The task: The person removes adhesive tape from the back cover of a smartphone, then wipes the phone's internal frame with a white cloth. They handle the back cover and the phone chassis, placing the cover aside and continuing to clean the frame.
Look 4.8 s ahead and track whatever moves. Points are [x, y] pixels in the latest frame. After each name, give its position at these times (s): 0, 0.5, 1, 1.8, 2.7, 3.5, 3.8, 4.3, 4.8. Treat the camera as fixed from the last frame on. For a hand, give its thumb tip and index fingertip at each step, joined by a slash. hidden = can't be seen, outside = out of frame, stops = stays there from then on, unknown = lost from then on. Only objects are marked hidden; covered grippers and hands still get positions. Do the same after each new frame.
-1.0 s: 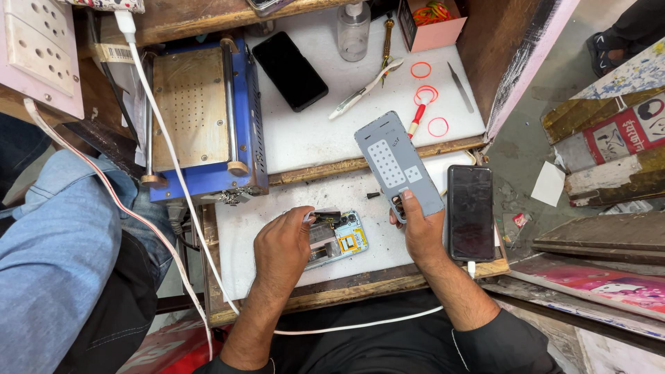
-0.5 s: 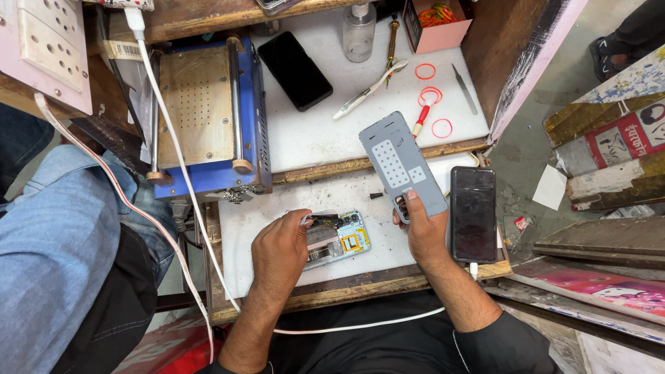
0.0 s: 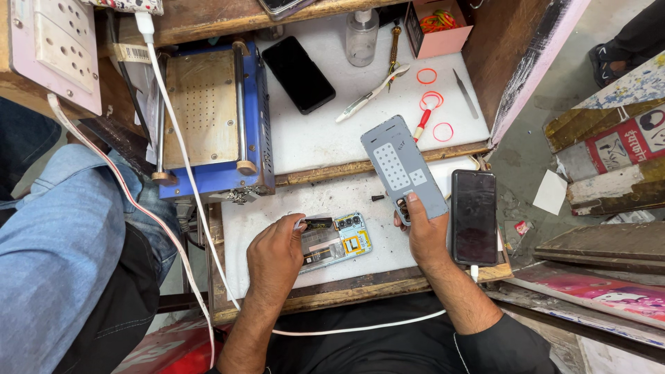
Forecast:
thin black phone battery: [316, 222] [309, 225] [303, 228] [295, 231] [283, 236] [271, 243] [265, 245] [257, 248] [259, 255]
left hand: [300, 228]/[299, 217] [294, 232]/[292, 221] [289, 235]/[287, 224] [280, 238]/[277, 228] [270, 243]/[266, 234] [256, 251]/[253, 241] [250, 253]/[247, 244] [242, 257]/[238, 247] [245, 263]/[239, 255]

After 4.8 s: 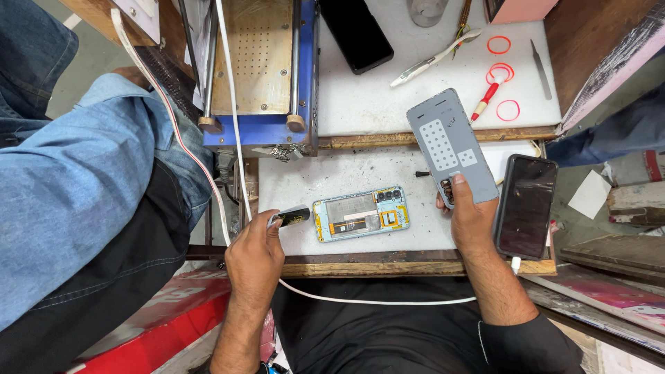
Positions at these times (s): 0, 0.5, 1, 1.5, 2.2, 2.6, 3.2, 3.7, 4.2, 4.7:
thin black phone battery: [291, 216] [292, 221] [294, 229] [297, 245] [303, 247] [308, 246] [316, 244] [319, 243] [325, 241] [333, 241]
left hand: [276, 222]/[271, 213] [275, 228]/[272, 217] [277, 237]/[273, 226] [280, 258]/[278, 245] [285, 258]/[283, 245] [291, 253]/[288, 243] [296, 253]/[296, 242] [304, 250]/[301, 239] [308, 247]/[307, 236] [318, 246]/[316, 234]

